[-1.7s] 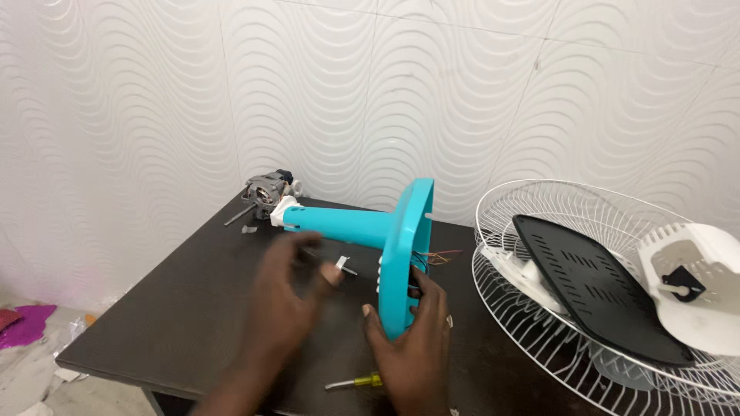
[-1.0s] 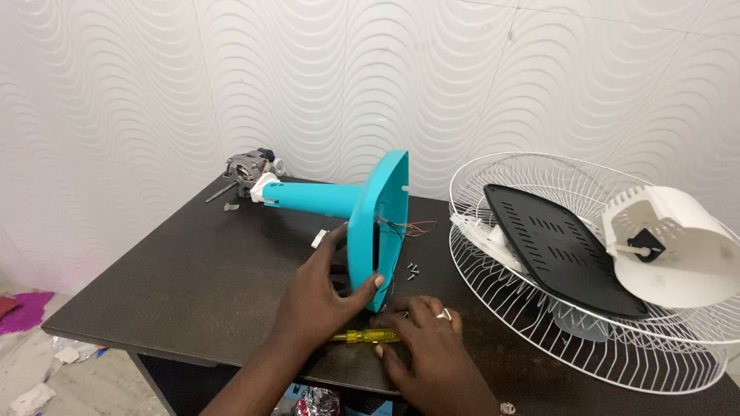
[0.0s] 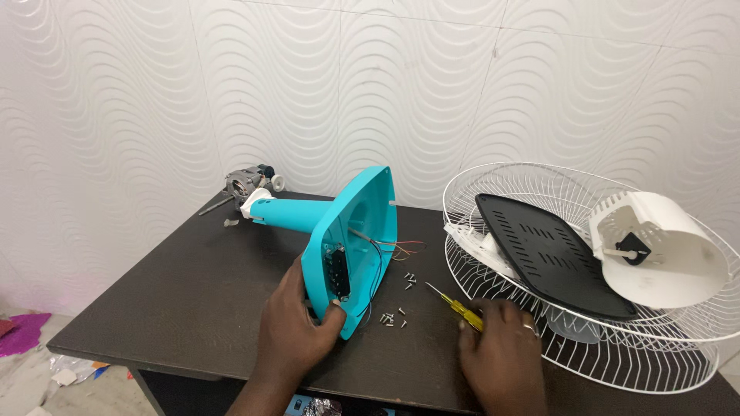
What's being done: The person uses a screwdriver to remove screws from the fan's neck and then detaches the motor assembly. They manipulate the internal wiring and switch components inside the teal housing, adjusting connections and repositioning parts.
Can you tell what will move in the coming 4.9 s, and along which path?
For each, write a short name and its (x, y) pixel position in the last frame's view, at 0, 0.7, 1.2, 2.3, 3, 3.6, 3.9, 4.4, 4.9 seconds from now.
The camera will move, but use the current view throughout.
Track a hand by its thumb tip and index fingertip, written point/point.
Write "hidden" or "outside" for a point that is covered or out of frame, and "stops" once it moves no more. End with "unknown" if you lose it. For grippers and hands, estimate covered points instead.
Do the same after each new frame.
teal fan base housing: (348, 240) (344, 238) (342, 240) (324, 238) (322, 242) (322, 241) (323, 242) (326, 240) (339, 233)
black switch unit with white buttons: (336, 273) (333, 275) (331, 270) (308, 276) (305, 276) (305, 278) (305, 275) (312, 275) (340, 259)
left hand: (336, 303)/(316, 244) (331, 307)/(314, 249) (329, 295)/(315, 252) (297, 296)/(274, 249) (304, 285)/(284, 260) (303, 286)/(283, 267) (305, 292)/(284, 265) (310, 301)/(288, 260) (322, 292)/(313, 253)
right hand: (467, 328)/(476, 309) (379, 326)/(372, 314) (405, 252)/(400, 225) (312, 298)/(322, 277) (327, 303)/(331, 268) (346, 264)/(339, 265) (316, 295)/(325, 274) (313, 307)/(329, 271) (329, 283)/(337, 265)

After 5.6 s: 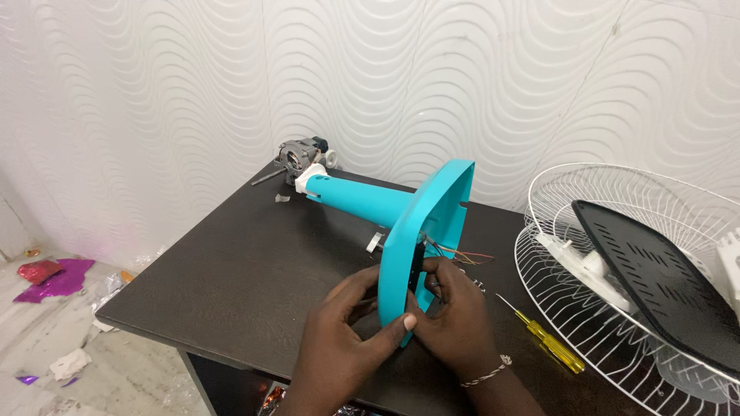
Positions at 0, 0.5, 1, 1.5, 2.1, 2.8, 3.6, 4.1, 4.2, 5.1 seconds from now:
black switch unit with white buttons: (416, 266) (415, 258) (406, 264) (405, 265) (393, 264) (400, 262) (413, 275) stops
left hand: (414, 316)/(392, 271) (407, 324)/(383, 272) (401, 326)/(377, 273) (399, 330)/(379, 276) (393, 317)/(366, 271) (387, 322)/(369, 272) (394, 309)/(363, 258) (415, 328)/(383, 290) (428, 329)/(394, 288) (410, 306)/(394, 291)
right hand: (399, 296)/(416, 272) (400, 285)/(413, 267) (407, 277)/(405, 266) (392, 301)/(410, 281) (393, 308)/(403, 282) (397, 308)/(408, 279) (425, 280)/(422, 253) (437, 272)/(440, 260) (439, 273)/(446, 264) (425, 285)/(444, 271)

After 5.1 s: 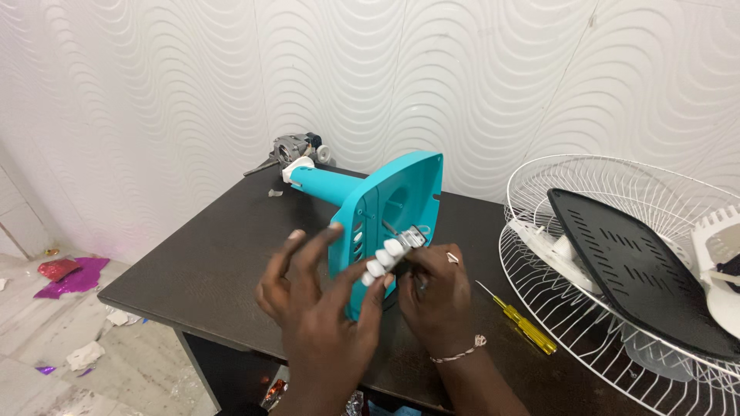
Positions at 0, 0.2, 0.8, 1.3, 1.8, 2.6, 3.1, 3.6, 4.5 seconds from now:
teal fan base housing: (382, 217) (382, 217) (382, 217) (382, 217) (383, 220) (372, 220) (359, 218) (348, 224) (345, 219)
black switch unit with white buttons: (392, 255) (402, 260) (403, 260) (397, 250) (380, 240) (368, 247) (344, 244) (326, 246) (324, 249)
left hand: (381, 285)/(366, 271) (396, 290)/(378, 276) (395, 289)/(379, 276) (381, 278)/(369, 251) (377, 258)/(331, 222) (364, 260)/(331, 227) (335, 255)/(314, 228) (332, 258)/(299, 232) (327, 253)/(297, 238)
right hand: (403, 268)/(416, 253) (404, 269)/(429, 255) (415, 261)/(435, 247) (397, 263)/(393, 247) (379, 259)/(391, 246) (367, 270)/(388, 248) (342, 273)/(361, 252) (329, 277)/(346, 255) (356, 229)/(348, 211)

